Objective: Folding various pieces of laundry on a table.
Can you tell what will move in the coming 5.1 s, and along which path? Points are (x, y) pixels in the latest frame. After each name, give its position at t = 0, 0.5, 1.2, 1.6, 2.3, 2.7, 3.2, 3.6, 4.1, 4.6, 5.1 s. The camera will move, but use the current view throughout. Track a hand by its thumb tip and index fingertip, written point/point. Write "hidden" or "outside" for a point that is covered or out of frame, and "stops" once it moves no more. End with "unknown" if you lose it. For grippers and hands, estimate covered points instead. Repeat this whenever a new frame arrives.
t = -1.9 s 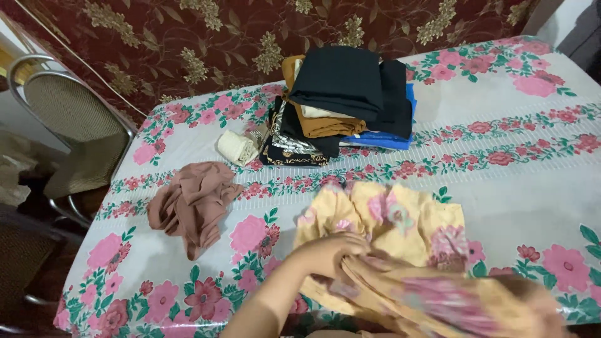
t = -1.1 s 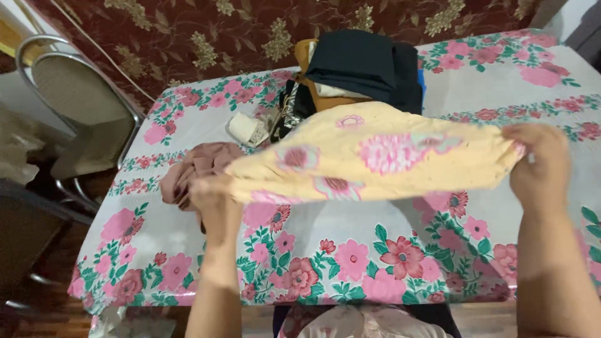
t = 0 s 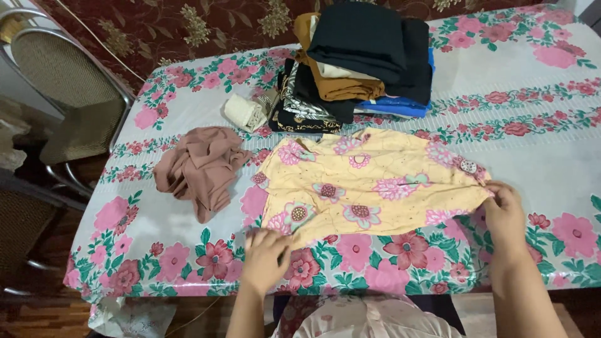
yellow floral garment: (366, 185) (369, 187) (370, 186) (366, 187) (377, 212) (377, 212) (342, 188) (366, 227) (363, 226) (363, 219) (365, 197)
left hand: (286, 248)/(287, 240) (280, 203)/(283, 191) (294, 233)/(295, 225) (298, 247)/(296, 234) (271, 249)/(272, 241) (239, 198)/(247, 191) (203, 224)/(206, 213) (266, 296)/(275, 277) (255, 293)/(265, 266) (252, 257)/(247, 238) (259, 193)/(249, 181)
right hand: (488, 195)/(485, 188) (502, 201)/(501, 192) (469, 214)/(468, 204) (459, 228)/(452, 211) (518, 222)/(519, 210) (512, 178)/(501, 163) (492, 188)/(487, 179) (491, 237)/(481, 220) (489, 241)/(480, 224) (491, 228)/(483, 212) (477, 206)/(485, 199)

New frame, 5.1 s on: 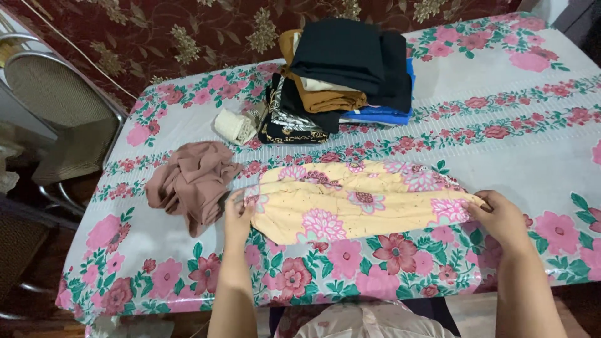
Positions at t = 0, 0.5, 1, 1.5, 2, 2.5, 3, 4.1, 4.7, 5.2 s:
yellow floral garment: (357, 202) (357, 217) (357, 228) (360, 230) (356, 242) (356, 223) (355, 223) (357, 227) (356, 221) (355, 216)
left hand: (252, 203)/(242, 191) (246, 247)/(241, 230) (249, 272)/(239, 242) (312, 250)/(306, 240) (315, 241)/(315, 236) (287, 186)/(275, 167) (274, 184)/(272, 172) (288, 228)/(292, 203) (314, 258)/(317, 237) (272, 296)/(272, 284)
right hand: (466, 205)/(474, 198) (484, 229)/(483, 215) (490, 238)/(486, 227) (430, 216)/(428, 202) (406, 192)/(398, 172) (398, 170)/(403, 146) (409, 169)/(407, 153) (418, 192)/(407, 181) (411, 235)/(402, 222) (447, 248)/(439, 236)

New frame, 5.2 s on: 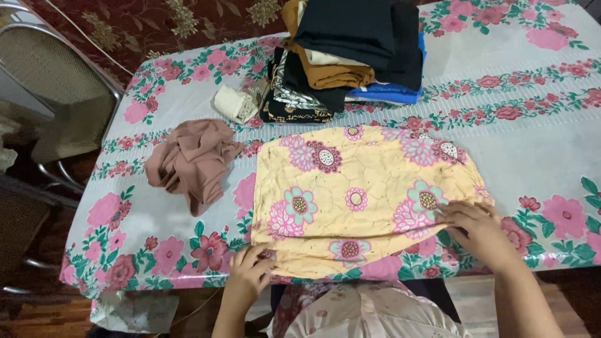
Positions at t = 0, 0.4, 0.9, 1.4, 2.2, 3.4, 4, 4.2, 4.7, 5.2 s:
yellow floral garment: (357, 199) (355, 194) (359, 173) (347, 172) (327, 172) (327, 172) (344, 179) (377, 182) (346, 184) (346, 182)
left hand: (272, 275)/(272, 264) (260, 245)/(266, 234) (262, 184)/(251, 171) (330, 210)/(328, 189) (294, 195)/(290, 182) (300, 197)/(286, 174) (297, 194)/(296, 184) (295, 195)/(295, 185) (295, 193)/(295, 184) (323, 215)/(332, 199)
right hand: (448, 232)/(440, 220) (445, 208)/(442, 201) (460, 183)/(490, 182) (428, 167)/(439, 156) (385, 182)/(396, 185) (335, 207)/(326, 189) (406, 187)/(406, 183) (441, 176)/(443, 165) (314, 242)/(311, 226) (346, 241)/(335, 211)

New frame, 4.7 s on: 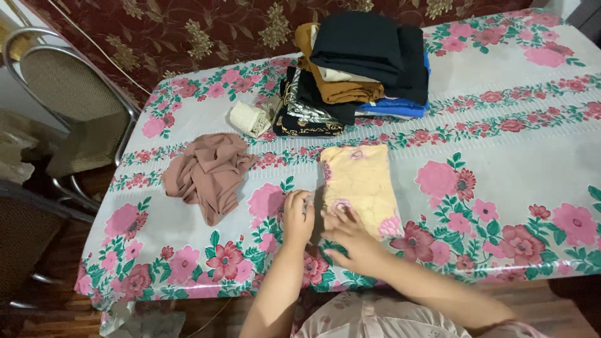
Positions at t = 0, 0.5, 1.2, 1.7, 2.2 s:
yellow floral garment: (361, 192) (360, 191) (361, 193) (364, 191) (371, 183)
left hand: (309, 202)/(309, 194) (337, 224)/(346, 208) (366, 231)/(348, 215) (362, 232)/(345, 205) (383, 251)/(367, 223)
right hand: (330, 250)/(327, 233) (361, 250)/(350, 219) (388, 229)/(380, 206) (382, 233)/(378, 200) (389, 218)/(391, 205)

